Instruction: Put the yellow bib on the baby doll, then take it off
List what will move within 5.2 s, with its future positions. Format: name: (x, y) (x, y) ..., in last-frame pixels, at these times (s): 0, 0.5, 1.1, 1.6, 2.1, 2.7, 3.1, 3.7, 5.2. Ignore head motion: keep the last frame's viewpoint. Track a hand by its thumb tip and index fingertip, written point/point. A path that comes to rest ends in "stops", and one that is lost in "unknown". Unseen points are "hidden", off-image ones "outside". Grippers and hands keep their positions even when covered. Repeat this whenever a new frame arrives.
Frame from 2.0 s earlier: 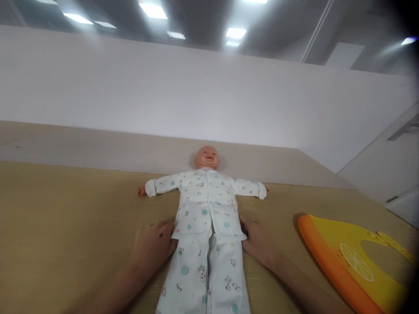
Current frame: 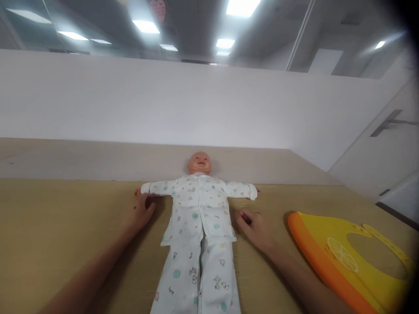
left hand: (151, 202)/(152, 198) (163, 210)/(165, 212) (168, 203)/(171, 199) (162, 201)/(164, 194) (162, 201)/(162, 196) (169, 211)/(169, 214) (170, 211)/(169, 214) (173, 215)/(173, 216) (166, 237)/(175, 219)
right hand: (237, 215)/(244, 225) (238, 214)/(238, 219) (234, 201)/(228, 199) (239, 199)/(236, 198) (240, 200)/(238, 201) (229, 209)/(229, 210) (229, 208)/(229, 211) (230, 208)/(230, 210) (237, 242)/(229, 226)

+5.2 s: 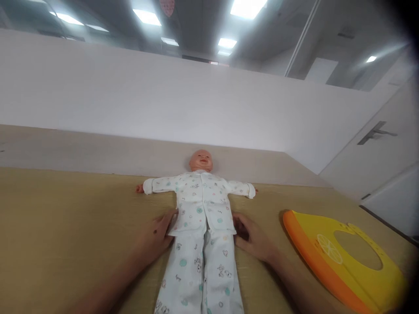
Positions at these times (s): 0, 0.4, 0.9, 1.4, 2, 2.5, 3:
left hand: (168, 230)/(177, 213) (173, 230)/(179, 212) (181, 228)/(183, 209) (185, 225)/(180, 205) (183, 224)/(184, 208) unknown
right hand: (237, 235)/(229, 221) (230, 227)/(226, 213) (225, 223)/(224, 210) (222, 219)/(225, 209) (227, 226)/(225, 214) (232, 229)/(225, 216) (234, 230)/(226, 216)

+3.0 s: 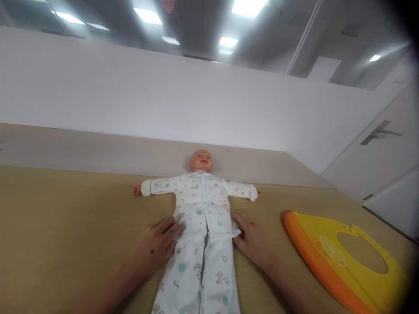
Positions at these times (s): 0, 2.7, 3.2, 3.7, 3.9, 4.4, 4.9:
yellow silicone bib with orange pocket: (333, 251) (273, 176) (215, 167) (212, 162) (218, 160) (210, 160) (208, 165)
left hand: (169, 234)/(179, 234) (182, 184)/(185, 190) (169, 177)/(181, 174) unknown
right hand: (234, 231)/(226, 217) (301, 148)/(303, 136) (236, 135)/(233, 115) (237, 138)/(243, 106) (241, 139)/(250, 104) (253, 136)/(267, 105) (244, 143)/(263, 105)

